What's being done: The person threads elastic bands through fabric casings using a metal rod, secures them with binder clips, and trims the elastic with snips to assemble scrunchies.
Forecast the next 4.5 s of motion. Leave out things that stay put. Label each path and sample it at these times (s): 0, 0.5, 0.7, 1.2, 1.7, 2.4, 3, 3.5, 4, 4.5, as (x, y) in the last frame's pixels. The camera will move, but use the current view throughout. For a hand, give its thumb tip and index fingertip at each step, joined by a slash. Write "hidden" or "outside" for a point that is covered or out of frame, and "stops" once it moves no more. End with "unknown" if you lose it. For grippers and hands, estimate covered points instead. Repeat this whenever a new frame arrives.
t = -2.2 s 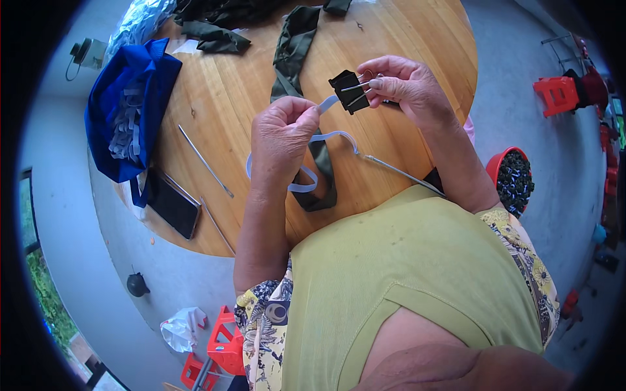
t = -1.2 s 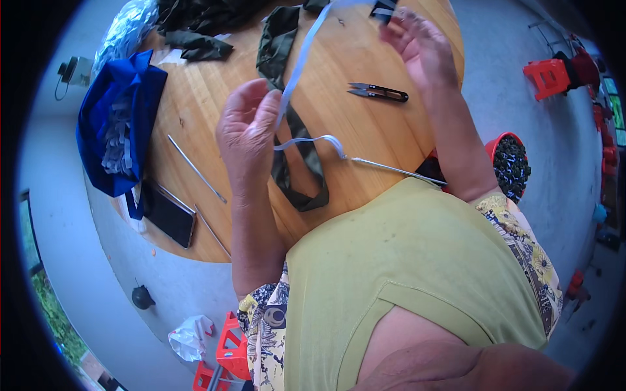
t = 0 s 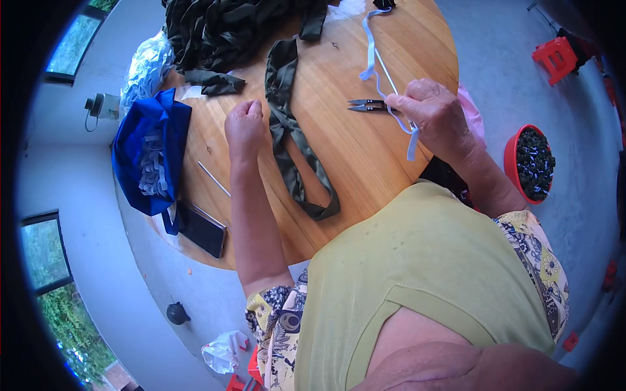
pale blue elastic band: (371, 61) (383, 56) (381, 54) (372, 47) (369, 46) (367, 48) (366, 47) (361, 59) (371, 59) (372, 59)
metal threading rod: (390, 82) (389, 72) (364, 50) (333, 59) (335, 57) (326, 66) (324, 60) (291, 84) (308, 105) (307, 113)
dark green fabric casing: (290, 132) (299, 113) (308, 113) (334, 114) (338, 108) (329, 115) (328, 114) (220, 114) (246, 102) (240, 98)
left hand: (261, 101)/(261, 105) (282, 85)/(279, 88) (285, 92)/(282, 93) (321, 95)/(323, 94) (321, 92)/(327, 93) (309, 88)/(326, 92) (308, 83)/(325, 88) (140, 98)/(155, 70) (253, 108)/(262, 95) (260, 105)/(261, 93)
right hand: (403, 115)/(396, 103) (412, 112)/(392, 96) (403, 95)/(390, 92) (332, 84)/(333, 89) (335, 72)/(336, 84) (333, 86)/(336, 96) (333, 86)/(335, 94) (343, 109)/(325, 91) (358, 126)/(340, 110) (360, 132)/(341, 117)

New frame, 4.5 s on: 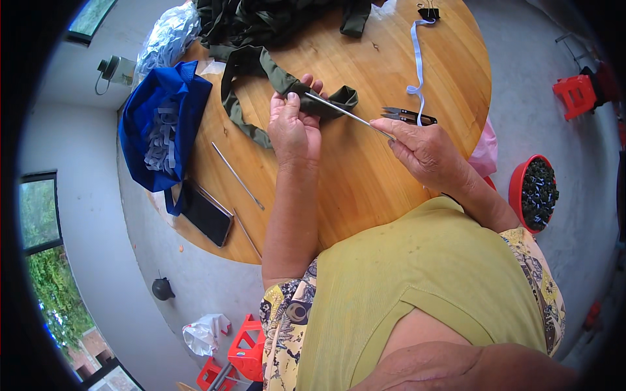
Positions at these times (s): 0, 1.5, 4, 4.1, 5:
pale blue elastic band: (420, 70) (420, 61) (420, 68) (418, 68) (400, 58)
dark green fabric casing: (284, 84) (332, 78) (340, 96) (342, 94) (294, 111)
left hand: (291, 94)/(293, 82) (357, 110)/(363, 120) (343, 89)/(355, 105) (330, 84)/(344, 101) (190, 118)/(198, 119)
right hand: (394, 141)/(378, 123) (384, 113)/(378, 102) (397, 124)/(384, 101) (399, 126)/(388, 105) (383, 111)/(385, 110)

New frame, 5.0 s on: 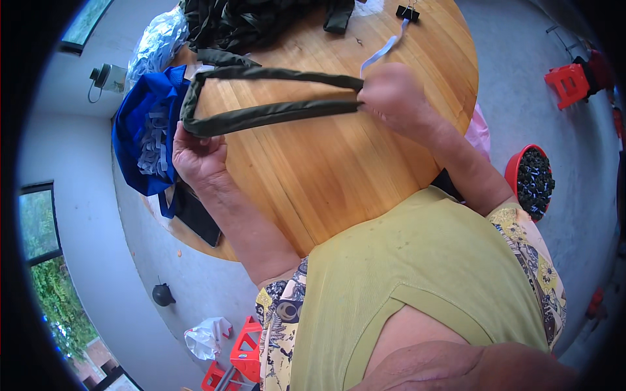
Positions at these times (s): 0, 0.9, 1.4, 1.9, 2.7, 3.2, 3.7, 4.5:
pale blue elastic band: (381, 52) (380, 45) (372, 40) (328, 48) (329, 52) (327, 53) (314, 52) (288, 64)
dark green fabric casing: (279, 109) (324, 93) (310, 92) (302, 97) (343, 85) (342, 96) (314, 108) (336, 90)
left hand: (179, 122)/(188, 122) (303, 80)/(313, 94) (283, 83)/(290, 83) (275, 87)/(285, 89) (359, 99)/(363, 107) (319, 84)/(328, 94) (259, 89)/(267, 90) (355, 99)/(365, 105)
right hand: (368, 105)/(369, 104) (385, 135)/(375, 119) (370, 121)/(371, 112) (371, 88)/(359, 72) (378, 124)/(373, 92) (382, 129)/(374, 109) (366, 133)/(375, 126) (377, 127)/(375, 107)

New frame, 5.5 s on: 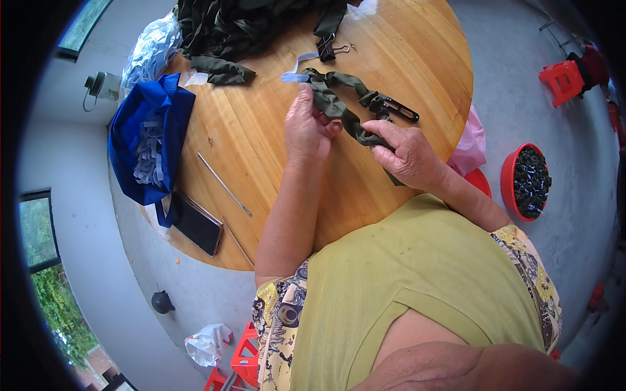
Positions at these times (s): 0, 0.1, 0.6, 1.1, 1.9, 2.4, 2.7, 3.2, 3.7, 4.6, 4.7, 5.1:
pale blue elastic band: (294, 74) (293, 75) (291, 76) (290, 74) (288, 80) (288, 67) (297, 66) (293, 66) (346, 86) (284, 98) (277, 99) (250, 107)
metal threading rod: hidden hidden hidden hidden hidden hidden hidden hidden (323, 91) (260, 98) (253, 91) (137, 147)
dark green fabric casing: (344, 112) (344, 115) (342, 111) (342, 111) (341, 111) (342, 108) (345, 108) (339, 104) (371, 160) (350, 138) (345, 136) (373, 98)
left hand: (301, 86)/(320, 92) (300, 87)/(318, 91) (296, 91)/(316, 88) (291, 91)/(311, 87) (294, 95)/(308, 93) (296, 94)/(295, 88) (297, 93)/(295, 82) (291, 90)/(297, 85) (357, 107)/(358, 112) (301, 90)/(305, 90) (290, 91)/(296, 90) (147, 131)/(150, 127)
right hand: (377, 149)/(368, 128) (377, 150)/(368, 129) (376, 151)/(367, 127) (377, 149)/(367, 127) (378, 144)/(366, 125) (383, 136)/(369, 119) (387, 133)/(372, 119) (386, 127)/(374, 111) (380, 135)/(373, 122) (364, 116)/(366, 114) (373, 146)/(369, 138) (422, 102)/(417, 96)

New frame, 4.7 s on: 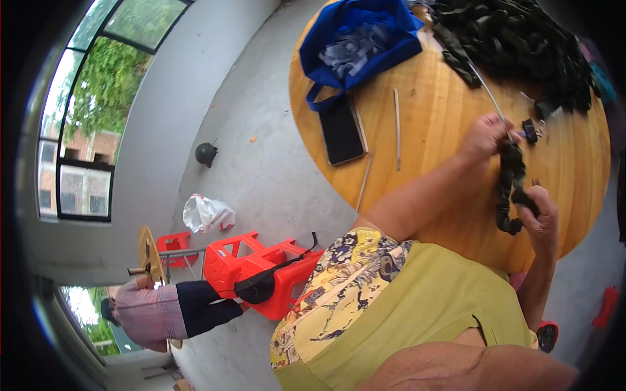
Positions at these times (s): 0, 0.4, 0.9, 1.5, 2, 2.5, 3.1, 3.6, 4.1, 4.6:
pale blue elastic band: (503, 118) (485, 102) (500, 143) (515, 141) (519, 126) (523, 108) (534, 147) (539, 182) (523, 185) (536, 167)
metal threading rod: (489, 94) (398, 30) (499, 84) (495, 107) (534, 113) (549, 122) (565, 132) stops
dark green fabric casing: (512, 184) (539, 179) (527, 168) (504, 152) (520, 146) (569, 166) (560, 175) (564, 160) (554, 158) (554, 141)
left hand: (508, 120)/(509, 123) (388, 29)/(394, 29) (487, 86)/(491, 90) (484, 139)/(488, 130) (499, 141)/(497, 134) (411, 34)/(407, 35) (504, 120)/(513, 108) (551, 150)/(553, 151) (553, 164)/(556, 148) (562, 144)/(561, 135)
right hand: (519, 208)/(523, 201) (560, 212)/(561, 206) (539, 183)/(545, 161) (488, 173)/(499, 167) (506, 165)/(517, 159) (566, 171)/(570, 163) (552, 180)/(554, 160) (579, 173)/(585, 139) (558, 168)/(566, 148) (558, 165)/(580, 136)

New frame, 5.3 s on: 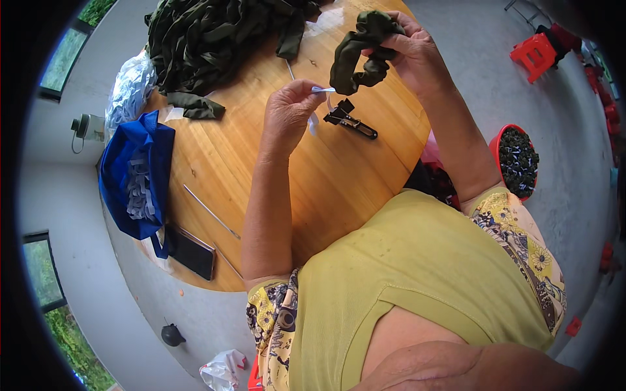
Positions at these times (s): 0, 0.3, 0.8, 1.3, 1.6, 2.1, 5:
black binder clip: (339, 111) (339, 111) (339, 111) (299, 116) (346, 83) (343, 120) hidden
pale blue elastic band: (321, 91) (313, 86) (306, 91) (270, 105) (253, 109) (316, 125) (300, 91)
metal threading rod: (291, 73) (291, 73) (291, 73) (273, 87) (221, 147) (316, 93) (206, 50)
dark green fabric casing: (361, 52) (356, 69) (325, 96) (333, 102) (385, 71) (360, 87) (365, 34)
left hand: (326, 97)/(326, 88) (312, 87)/(314, 86) (291, 85)/(301, 88) (197, 107)/(208, 106) (116, 191)/(123, 196) (287, 140)/(289, 139) (238, 83)/(238, 81)
right hand: (382, 34)/(374, 19) (373, 67)/(369, 28) (325, 95)/(306, 79) (345, 92)/(343, 83) (390, 67)/(391, 62) (360, 86)/(358, 69) (337, 61)/(334, 37)

